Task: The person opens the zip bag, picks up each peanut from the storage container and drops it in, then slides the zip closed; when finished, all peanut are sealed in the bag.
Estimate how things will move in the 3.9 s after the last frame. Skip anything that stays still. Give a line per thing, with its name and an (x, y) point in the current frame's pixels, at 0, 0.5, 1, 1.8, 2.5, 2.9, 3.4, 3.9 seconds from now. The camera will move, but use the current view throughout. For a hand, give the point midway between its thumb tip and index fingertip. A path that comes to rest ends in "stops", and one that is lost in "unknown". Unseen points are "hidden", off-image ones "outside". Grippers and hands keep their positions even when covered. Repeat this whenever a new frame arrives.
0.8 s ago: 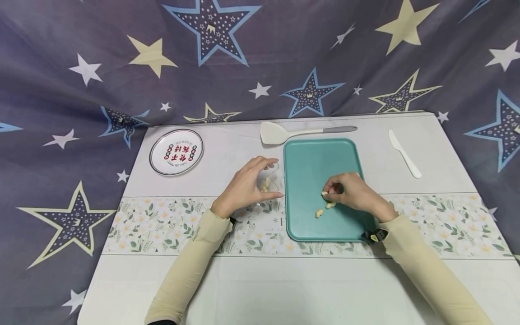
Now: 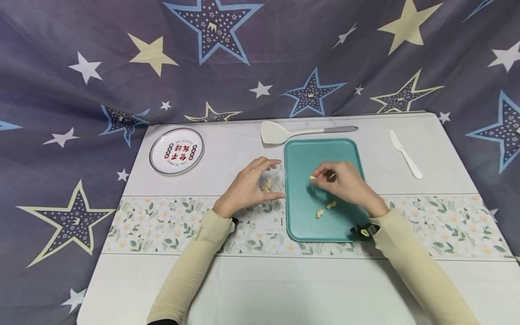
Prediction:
peanut: (313, 177) (294, 173) (284, 175) hidden hidden hidden hidden hidden
peanut: (331, 205) (331, 205) (331, 205) (331, 205) (331, 205) (331, 205) (328, 200) (315, 184)
right hand: (307, 181) (289, 176) (278, 177) (290, 179) (320, 192) (323, 203) (322, 201) (308, 187)

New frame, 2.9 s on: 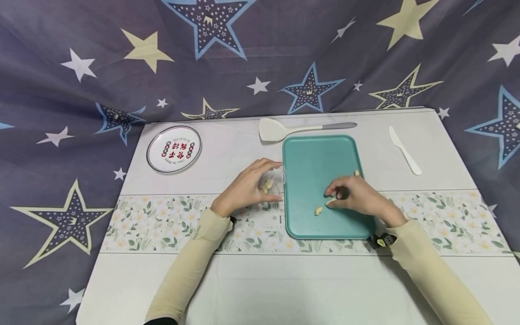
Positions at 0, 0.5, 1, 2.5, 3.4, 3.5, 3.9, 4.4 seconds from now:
peanut: (330, 201) (327, 198) (314, 181) hidden hidden hidden hidden hidden
right hand: (322, 201) (321, 199) (307, 184) (290, 176) (348, 172) stops

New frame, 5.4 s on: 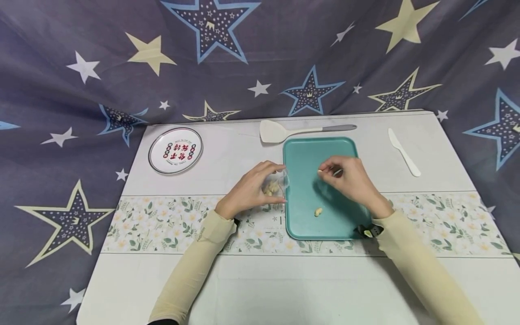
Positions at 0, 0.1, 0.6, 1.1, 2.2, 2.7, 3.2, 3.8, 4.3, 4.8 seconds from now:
peanut: (320, 171) (314, 171) (290, 172) (282, 182) hidden hidden hidden hidden hidden hidden
peanut: (318, 212) (318, 212) (318, 212) (318, 212) (318, 211) (318, 211) (315, 198) (296, 182) (284, 182) hidden
right hand: (314, 173) (308, 173) (284, 175) (283, 179) (311, 210) (310, 212) (309, 201) (290, 184) (278, 184) (277, 186)

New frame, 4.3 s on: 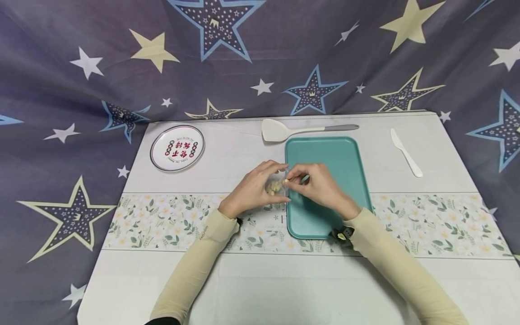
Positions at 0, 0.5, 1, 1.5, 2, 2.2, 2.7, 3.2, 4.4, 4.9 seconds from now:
left hand: (284, 183) (284, 183) (281, 179) (281, 172) (283, 175) (282, 173) (271, 164) (268, 162) (264, 161) (263, 161)
right hand: (280, 183) (279, 185) (284, 174) (282, 172) (281, 173) (283, 173) (283, 169) (273, 165) stops

